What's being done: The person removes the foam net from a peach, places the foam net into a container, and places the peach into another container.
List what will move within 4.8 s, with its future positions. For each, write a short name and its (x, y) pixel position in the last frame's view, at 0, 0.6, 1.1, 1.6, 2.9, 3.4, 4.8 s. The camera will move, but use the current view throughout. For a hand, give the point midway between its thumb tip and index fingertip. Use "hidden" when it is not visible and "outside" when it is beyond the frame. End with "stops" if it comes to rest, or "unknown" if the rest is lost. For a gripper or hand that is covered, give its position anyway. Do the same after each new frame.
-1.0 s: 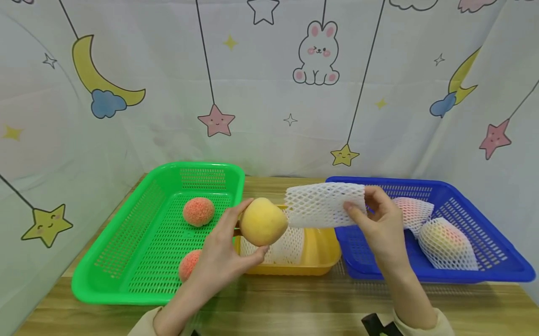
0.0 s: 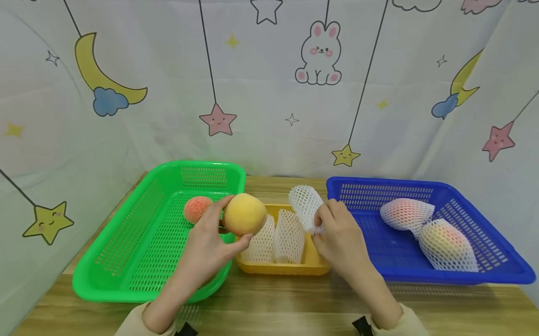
yellow peach with red blush: (245, 215) (228, 216) (211, 216) (210, 221) (211, 235) (211, 231) (211, 230)
white foam net: (308, 208) (306, 217) (305, 227) (304, 234) (308, 236) stops
left hand: (237, 215) (221, 218) (206, 216) (205, 226) (211, 231) (212, 229) (225, 233)
right hand: (315, 225) (312, 231) (311, 239) (295, 241) (302, 248) (305, 241) (311, 230)

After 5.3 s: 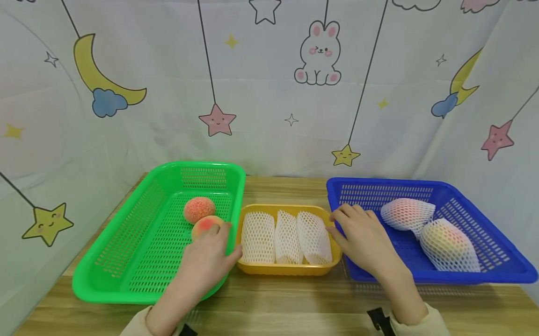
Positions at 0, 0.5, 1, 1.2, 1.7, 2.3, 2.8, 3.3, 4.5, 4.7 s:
right hand: (323, 225) (345, 218) (371, 213) (385, 211) (408, 215) (426, 218) (436, 222) (438, 232) (436, 239) (436, 237)

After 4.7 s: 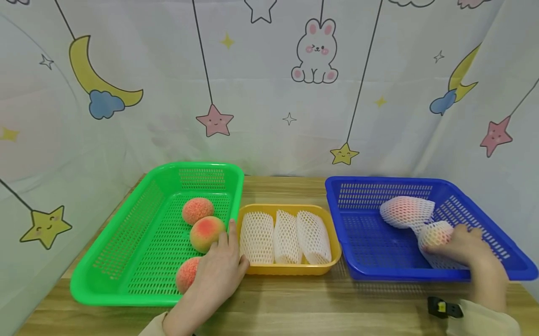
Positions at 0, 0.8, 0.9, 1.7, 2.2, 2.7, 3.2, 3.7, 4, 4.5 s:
yellow peach with red blush: (438, 238) (440, 235) (441, 234) (441, 229) (438, 228) (426, 220) (423, 212) (419, 201) (408, 195) (394, 194)
white foam net: (439, 243) (442, 241) (442, 240) (443, 237) (441, 236) (428, 230) (424, 220) (420, 208) (410, 201) (396, 201)
right hand: (436, 235) (439, 229) (439, 229) (441, 224) (437, 222) (420, 218) (416, 210) (415, 199) (402, 191) (388, 192)

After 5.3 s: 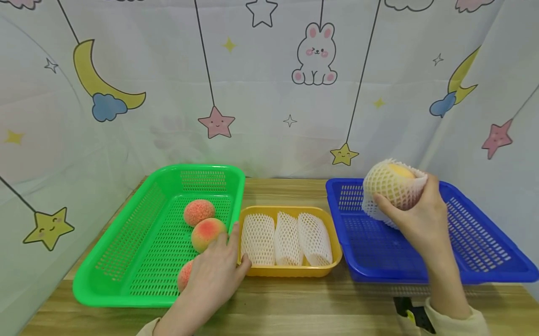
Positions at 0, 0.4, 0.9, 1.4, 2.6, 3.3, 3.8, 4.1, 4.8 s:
yellow peach with red blush: (391, 187) (382, 187) (369, 188) (345, 194) (300, 216) (293, 219) (288, 222) (286, 224) (280, 229)
white foam net: (391, 190) (381, 190) (368, 192) (344, 197) (300, 220) (291, 224) (288, 229) stops
left hand: (238, 237) (240, 237) (244, 238) (248, 242) (267, 249) (265, 240) stops
right hand: (388, 185) (380, 185) (367, 186) (342, 191) (300, 212) (293, 217) (290, 218) stops

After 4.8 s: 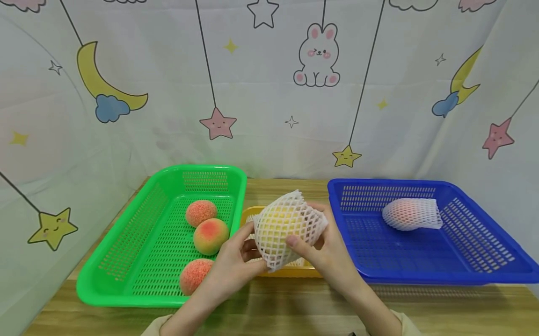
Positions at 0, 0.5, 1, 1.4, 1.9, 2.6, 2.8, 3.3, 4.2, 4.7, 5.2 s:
yellow peach with red blush: (281, 230) (277, 233) (275, 236) (272, 236) (269, 235) (265, 233) (264, 232) (262, 230) (228, 223) (206, 229) (181, 235)
white foam net: (287, 230) (287, 230) (286, 230) (286, 232) (287, 232) (289, 228) (289, 228) (293, 223) (295, 207) (277, 215) (272, 221)
left hand: (268, 239) (268, 238) (270, 238) (267, 239) (262, 236) (259, 233) (258, 233) (256, 231) (226, 224) (202, 226) (177, 234)
right hand: (288, 220) (289, 219) (288, 221) (290, 223) (298, 222) (302, 217) (305, 217) (311, 214) (306, 218) (287, 234) (279, 237)

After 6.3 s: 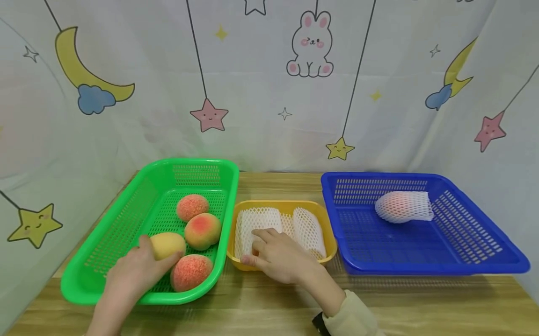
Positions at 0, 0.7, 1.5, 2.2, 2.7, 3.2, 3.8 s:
yellow peach with red blush: (166, 249) (162, 247) (163, 238) stops
left hand: (163, 245) (163, 235) (163, 232) (175, 227) (212, 231) (233, 236) (238, 237)
right hand: (246, 257) (250, 250) (261, 235) (276, 223) (293, 215) (314, 209) (334, 204)

